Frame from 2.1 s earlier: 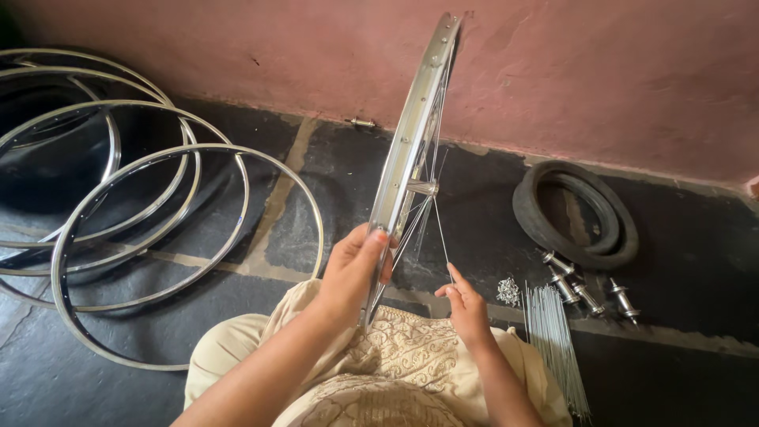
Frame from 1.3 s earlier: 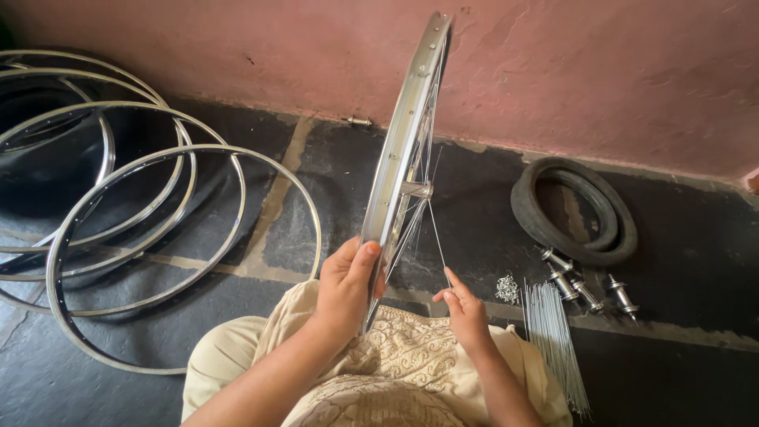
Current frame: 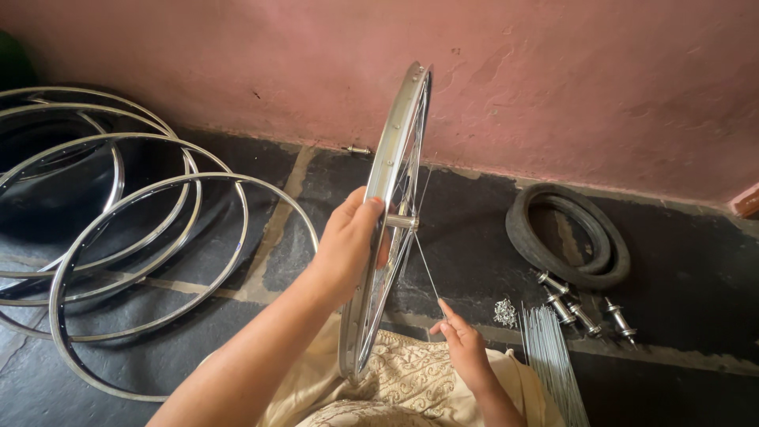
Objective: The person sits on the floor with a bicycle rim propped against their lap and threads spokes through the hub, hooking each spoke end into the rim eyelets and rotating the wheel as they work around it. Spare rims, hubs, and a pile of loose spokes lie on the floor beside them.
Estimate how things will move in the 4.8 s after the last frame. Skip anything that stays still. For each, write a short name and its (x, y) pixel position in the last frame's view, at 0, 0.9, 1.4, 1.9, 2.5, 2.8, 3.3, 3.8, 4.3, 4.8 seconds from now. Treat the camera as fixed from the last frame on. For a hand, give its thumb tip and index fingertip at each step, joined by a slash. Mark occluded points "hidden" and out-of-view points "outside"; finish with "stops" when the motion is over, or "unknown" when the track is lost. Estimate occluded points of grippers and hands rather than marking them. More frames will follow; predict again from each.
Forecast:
partly laced silver bicycle wheel: (389, 219) (406, 261) (370, 391) (315, 420) (333, 371) outside (489, 223) (623, 129) (653, 129) (660, 144)
thin metal spoke: (427, 268) (468, 331) hidden hidden hidden hidden hidden hidden hidden hidden
left hand: (377, 200)/(392, 212) (336, 418)/(315, 389) outside/(238, 379) outside outside outside (356, 162)/(340, 132) (514, 119)/(508, 79) (536, 120)/(524, 72) (526, 208)/(524, 186)
right hand: (442, 326)/(441, 301) (512, 405)/(501, 374) outside/(489, 413) (415, 313)/(430, 282) outside outside outside (592, 208)/(597, 192) (531, 307)/(527, 313) (623, 275)/(610, 267)

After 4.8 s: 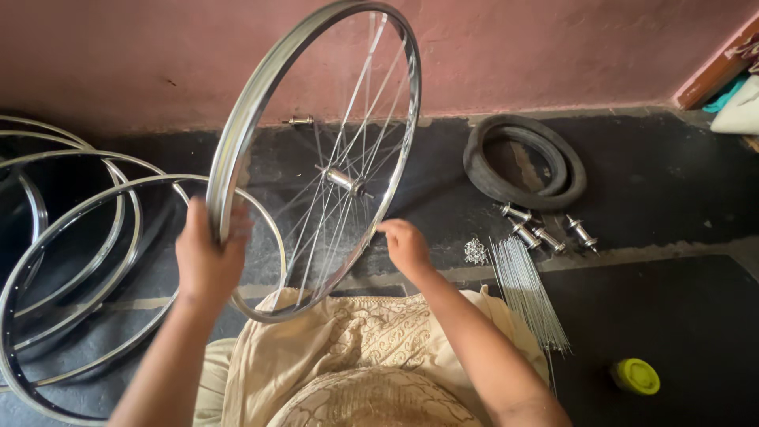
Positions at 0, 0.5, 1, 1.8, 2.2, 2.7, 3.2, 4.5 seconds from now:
partly laced silver bicycle wheel: (323, 168) (308, 170) (311, 152) (289, 170) (301, 186) (298, 202) (323, 178) (299, 160)
left hand: (234, 229)/(224, 219) (231, 213)/(208, 157) (215, 257)/(202, 202) (195, 220)/(179, 148) (239, 237)/(229, 183) (247, 288)/(230, 231) (266, 291)/(245, 242) (245, 259)/(256, 183)
right hand: (389, 233)/(381, 229) (377, 230)/(367, 222) (360, 168)/(357, 155) (349, 145)/(342, 137) (326, 166)/(305, 124) (318, 163)/(334, 181) (345, 151)/(338, 140) (359, 203)/(354, 188)

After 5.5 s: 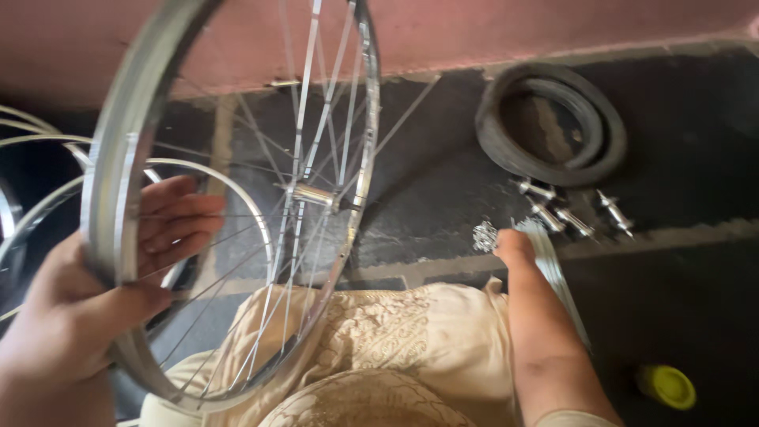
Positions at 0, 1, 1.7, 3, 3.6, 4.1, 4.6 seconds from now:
partly laced silver bicycle wheel: (261, 190) (241, 275) (295, 263) (275, 312) (276, 306) (271, 306) (279, 302)
left hand: (155, 305)/(181, 185) (258, 329)/(250, 277) (334, 291)/(349, 284) (327, 311)/(336, 296) (332, 304)/(338, 291) (332, 312)/(340, 301) (337, 343)/(360, 331)
right hand: (493, 252)/(496, 241) outside outside (313, 374)/(297, 371) (318, 365)/(299, 372) (304, 388)/(293, 389) (348, 387)/(331, 384)

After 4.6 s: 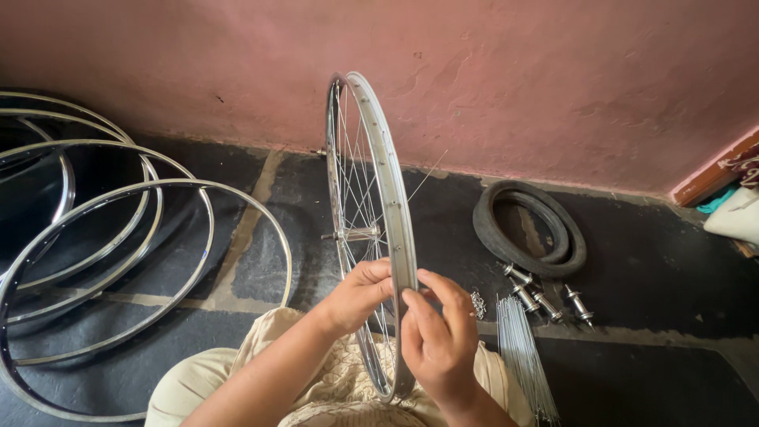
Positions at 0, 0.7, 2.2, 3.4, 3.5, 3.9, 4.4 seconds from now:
left hand: (400, 284)/(415, 283) (385, 305)/(397, 300) (395, 267)/(397, 270) (384, 243)/(388, 232) (387, 238)/(392, 225) (396, 227)/(403, 225) (394, 232)/(399, 226)
right hand: (415, 306)/(411, 290) (377, 383)/(413, 349) (386, 377)/(420, 345) stops

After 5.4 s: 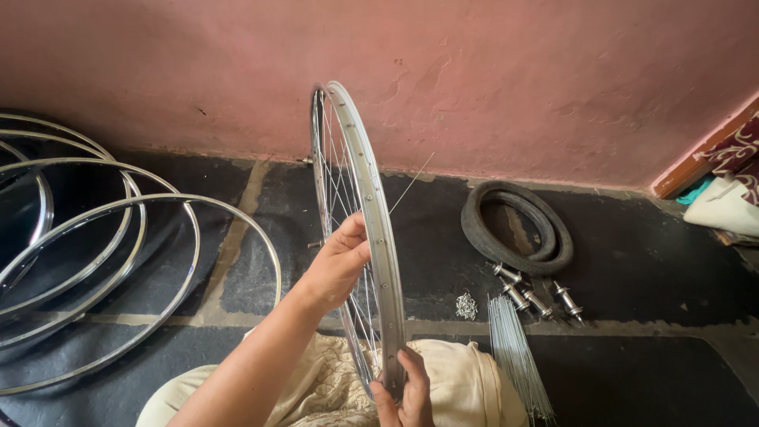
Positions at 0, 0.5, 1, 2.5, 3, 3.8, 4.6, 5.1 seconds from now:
partly laced silver bicycle wheel: (358, 241) (363, 239) (371, 232) (329, 217) (335, 226) (343, 226) (335, 240) (336, 220)
left hand: (374, 241)/(383, 234) (380, 242)/(385, 237) (378, 218)/(395, 204) (285, 308)/(289, 249) (302, 323)/(296, 266) (304, 338)/(299, 283) (302, 335)/(307, 281) (299, 316)/(310, 262)
right hand: (377, 384)/(405, 354) (378, 380)/(407, 350) (384, 369)/(412, 341) (343, 248)/(325, 229) (319, 258)/(306, 249) (342, 239)/(337, 235) (336, 286)/(336, 282) (450, 286)/(455, 273)

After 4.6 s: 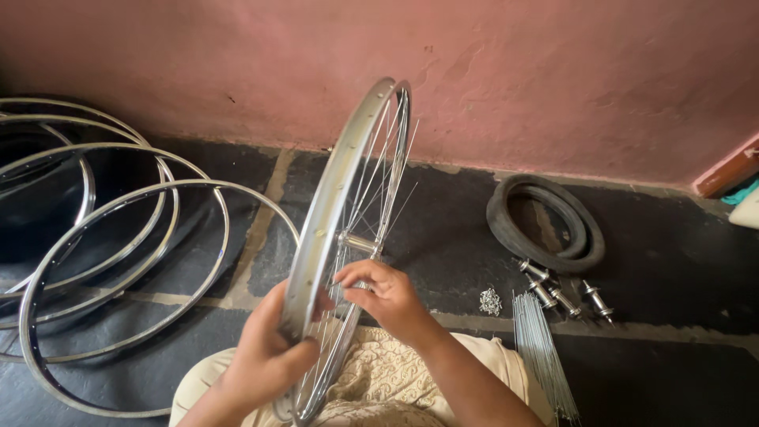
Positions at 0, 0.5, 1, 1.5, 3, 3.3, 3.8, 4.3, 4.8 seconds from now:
partly laced silver bicycle wheel: (350, 244) (352, 221) (348, 221) (330, 233) (332, 237) (333, 223) (334, 224) (340, 239) (338, 238)
left hand: (313, 344)/(320, 287) (311, 323)/(324, 266) (302, 328)/(314, 262) (281, 345)/(297, 278) (353, 250)/(349, 211) (351, 207)/(349, 177) (351, 211)/(350, 182) (359, 232)/(357, 203) (356, 233)/(355, 205)
right hand: (351, 292)/(350, 288) (471, 289)/(476, 276) (474, 310)/(480, 296) (469, 297)/(471, 296) (369, 417)/(356, 403) (373, 424)/(349, 414) outside outside outside

